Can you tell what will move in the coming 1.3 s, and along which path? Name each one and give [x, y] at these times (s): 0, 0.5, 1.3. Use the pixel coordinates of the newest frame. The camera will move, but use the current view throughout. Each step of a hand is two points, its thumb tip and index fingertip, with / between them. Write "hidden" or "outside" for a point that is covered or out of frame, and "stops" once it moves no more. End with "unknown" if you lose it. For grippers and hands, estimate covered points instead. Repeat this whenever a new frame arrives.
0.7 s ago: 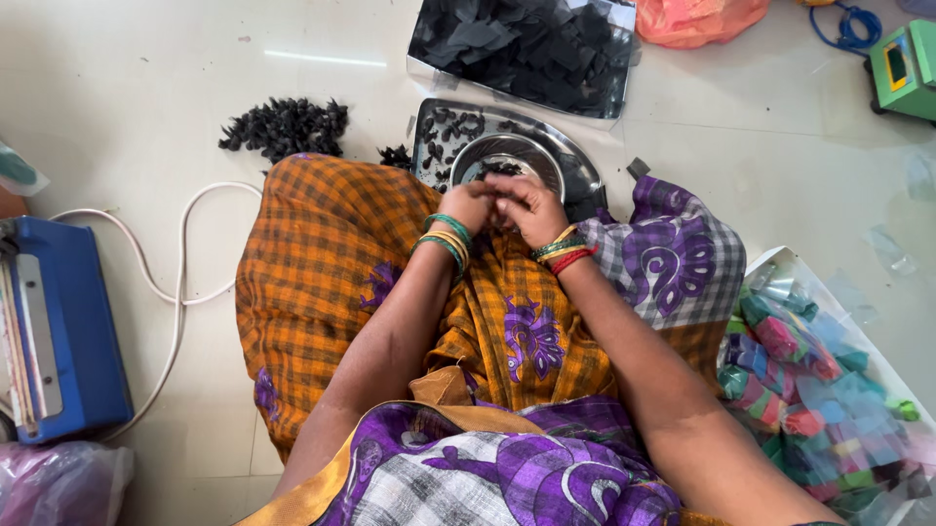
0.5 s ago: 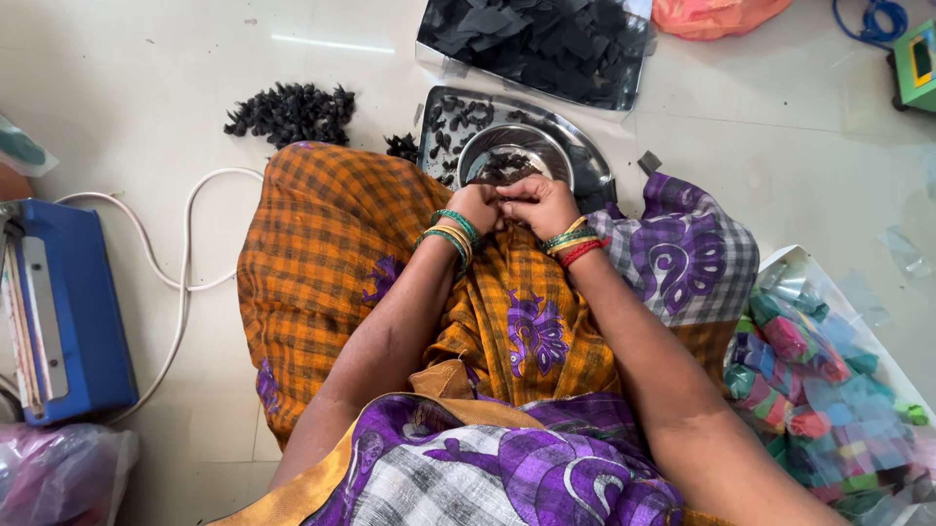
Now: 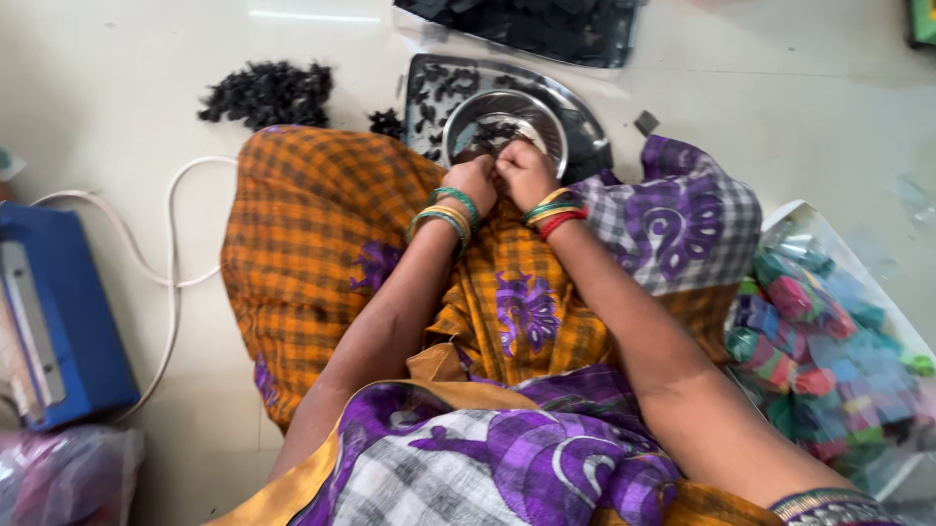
small black fabric petal: [494, 167] [526, 161] [520, 159]
left hand: [494, 174]/[490, 174] [530, 161]/[532, 174] [521, 165]/[522, 171]
right hand: [501, 161]/[502, 163] [534, 158]/[531, 155] [526, 157]/[523, 153]

